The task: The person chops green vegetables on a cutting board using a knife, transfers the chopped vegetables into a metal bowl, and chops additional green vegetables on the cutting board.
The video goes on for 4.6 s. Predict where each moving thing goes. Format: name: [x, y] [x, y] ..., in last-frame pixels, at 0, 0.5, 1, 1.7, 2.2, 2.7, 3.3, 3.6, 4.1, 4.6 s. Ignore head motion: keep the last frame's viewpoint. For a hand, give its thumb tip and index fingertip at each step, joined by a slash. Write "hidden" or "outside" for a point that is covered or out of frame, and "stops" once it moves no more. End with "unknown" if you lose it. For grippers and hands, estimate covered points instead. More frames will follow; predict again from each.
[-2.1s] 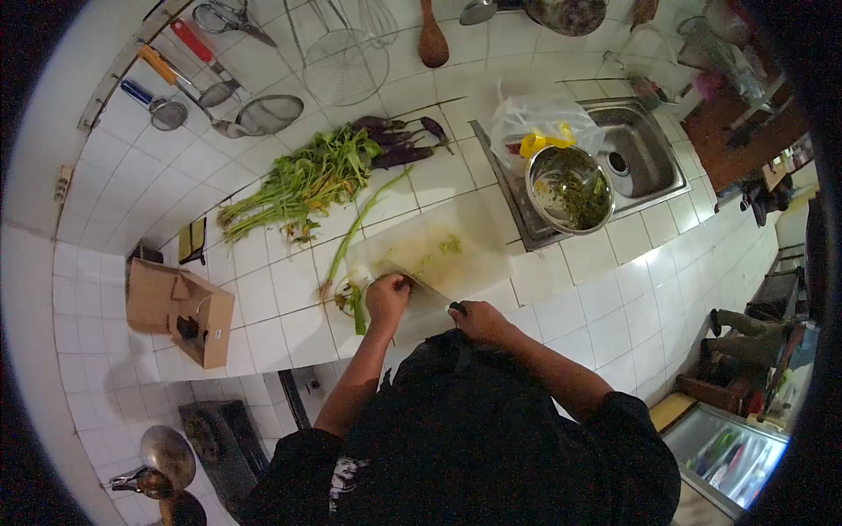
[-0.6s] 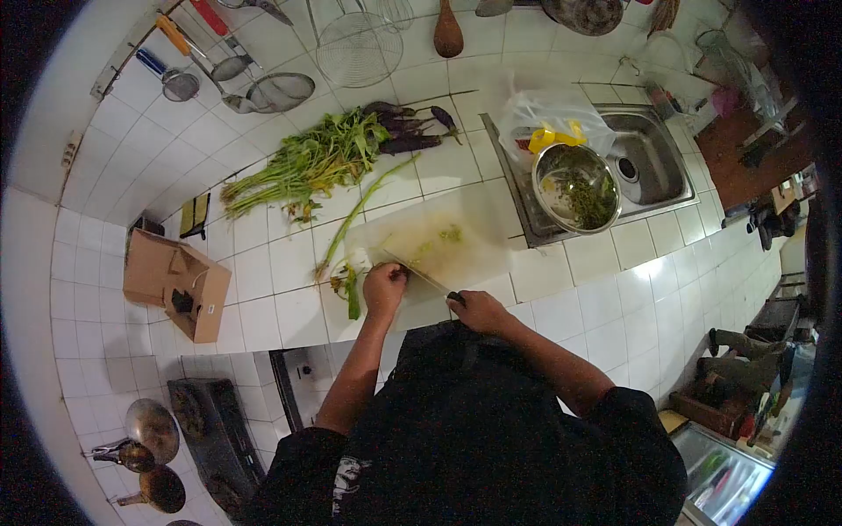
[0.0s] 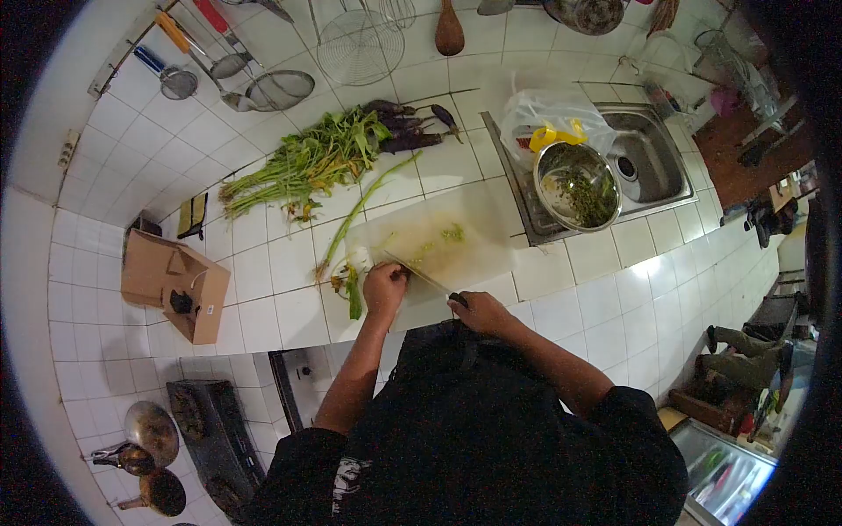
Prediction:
kitchen knife with black handle: [426, 277] [449, 266] [458, 255] [459, 261] [468, 256] [477, 260] [497, 264] [499, 248] [465, 256] [465, 258]
left hand: [402, 274]/[399, 269] [407, 272]/[402, 269] [405, 273]/[401, 268] [407, 275]/[402, 271] [427, 256]/[407, 241] [450, 236]/[410, 201] [439, 234]/[438, 232] [414, 238]/[412, 232] [396, 271]/[390, 261] [409, 263]/[406, 257]
right hand: [451, 302]/[461, 308] [463, 288]/[472, 293] [475, 285]/[485, 291] [470, 281]/[475, 292] [491, 291]/[500, 287] [501, 293]/[510, 290] [522, 296]/[529, 295] [522, 283]/[527, 288] [495, 288]/[505, 290] [491, 289]/[500, 293]

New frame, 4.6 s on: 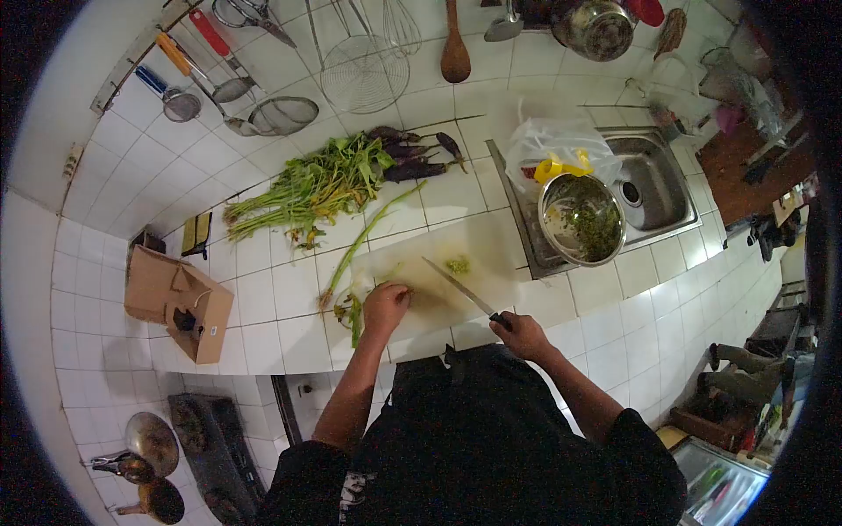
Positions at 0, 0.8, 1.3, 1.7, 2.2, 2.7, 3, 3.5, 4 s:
left hand: [411, 296]/[409, 291] [425, 286]/[423, 280] stops
right hand: [492, 324]/[502, 328] [484, 331]/[495, 338] [481, 328]/[492, 332] [477, 329]/[488, 334] [478, 326]/[487, 333] [474, 320]/[484, 326] [477, 324]/[485, 329] [471, 324]/[480, 329] [477, 328]/[484, 333]

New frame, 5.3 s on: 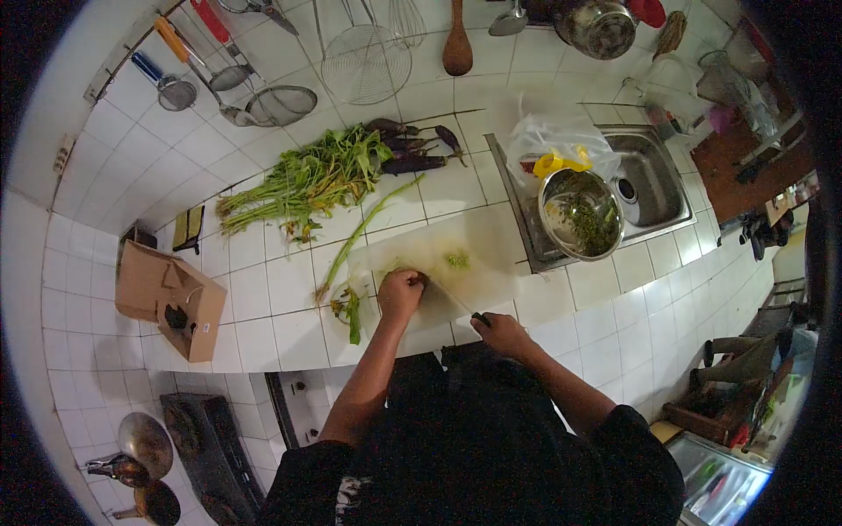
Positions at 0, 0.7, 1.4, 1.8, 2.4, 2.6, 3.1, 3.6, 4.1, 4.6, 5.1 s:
kitchen knife with black handle: [457, 301] [456, 304] [453, 303] [452, 304] [455, 295] [461, 288] [452, 300] [469, 285] [482, 293] [488, 296] [474, 286]
left hand: [419, 284]/[417, 276] [419, 285]/[417, 277] [415, 283]/[410, 276] [415, 283]/[412, 275] [417, 280]/[414, 277] [422, 274]/[419, 271] [420, 288]/[415, 283] [445, 283]/[416, 263] [449, 257]/[422, 229] [381, 276]/[379, 264] [393, 277]/[390, 274]
right hand: [474, 320]/[485, 328] [473, 324]/[483, 330] [472, 324]/[480, 330] [471, 325]/[480, 332] [471, 317]/[483, 322] [481, 319]/[492, 325] [470, 322]/[479, 329] [493, 319]/[501, 321] [505, 326]/[512, 320] [512, 330]/[521, 326] [499, 325]/[512, 322]

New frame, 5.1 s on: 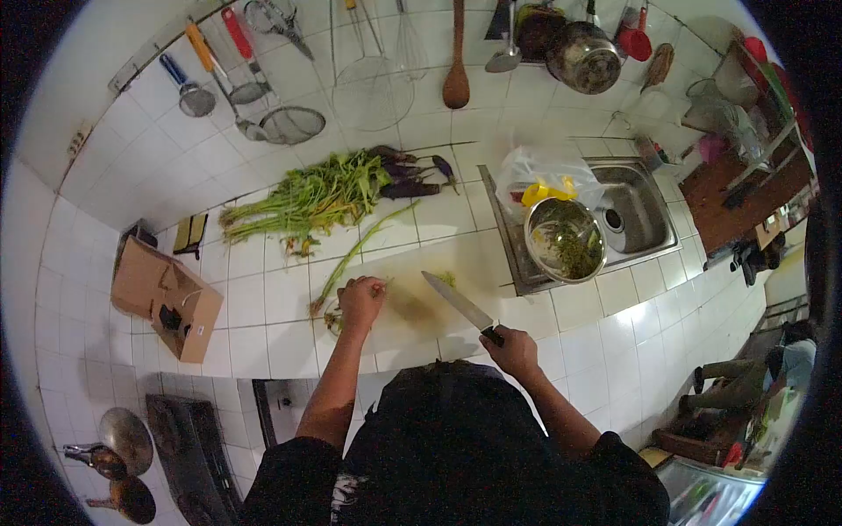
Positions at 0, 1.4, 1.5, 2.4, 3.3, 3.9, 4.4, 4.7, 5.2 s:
kitchen knife with black handle: [460, 304] [433, 325] [432, 326] [429, 323] [417, 302] [425, 314] [438, 326] [441, 328] [437, 320]
left hand: [385, 293]/[383, 290] [399, 304]/[403, 296] [400, 306]/[404, 298] [405, 295]/[402, 290] [406, 297]/[402, 290] [402, 298]/[401, 288] [408, 299]/[409, 291] stops
right hand: [484, 341]/[496, 340] [445, 350]/[456, 358] [443, 352]/[453, 361] [442, 352]/[451, 358] [428, 336]/[439, 341] [437, 340]/[447, 346] [454, 348]/[461, 360] stops

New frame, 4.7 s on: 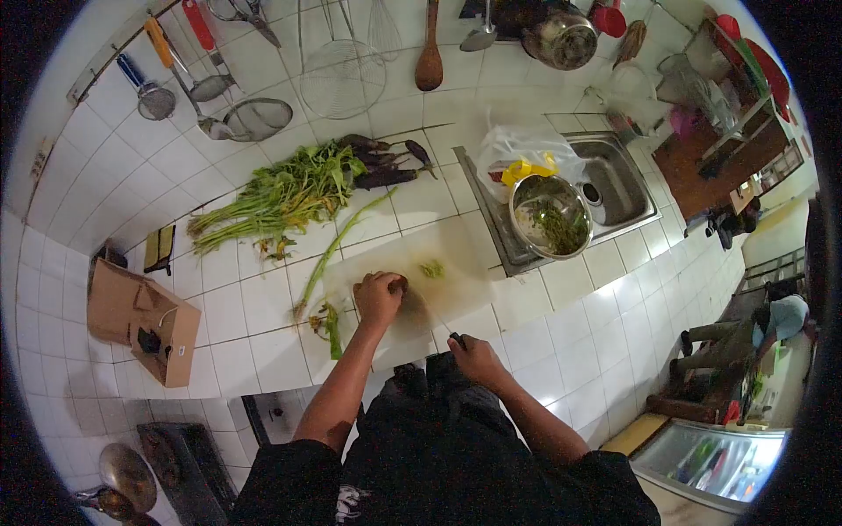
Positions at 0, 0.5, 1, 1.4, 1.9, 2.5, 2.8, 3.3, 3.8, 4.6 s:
kitchen knife with black handle: [435, 318] [430, 311] [429, 302] [431, 311] [430, 301] [427, 306] [433, 303] [431, 310] [433, 309] [436, 305]
right hand: [450, 341]/[461, 349] [448, 338]/[455, 346] [444, 325]/[453, 332] [446, 333]/[454, 341] [447, 326]/[458, 333] [443, 331]/[450, 337] [449, 328]/[458, 334] [444, 335]/[454, 340] [448, 332]/[456, 338] [449, 326]/[457, 334]

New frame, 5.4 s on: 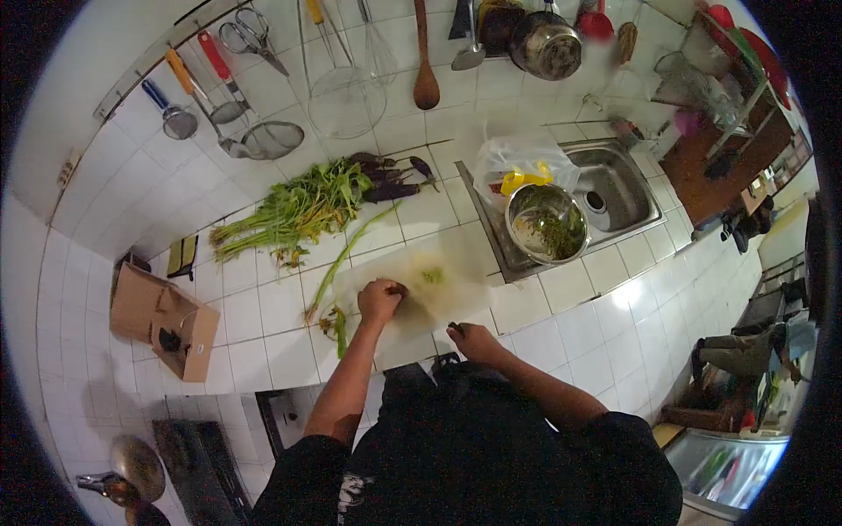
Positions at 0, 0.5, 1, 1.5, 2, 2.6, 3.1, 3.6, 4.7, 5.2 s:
kitchen knife with black handle: [434, 312] [431, 315] [427, 304] [425, 311] [424, 299] [419, 304] [427, 306] stops

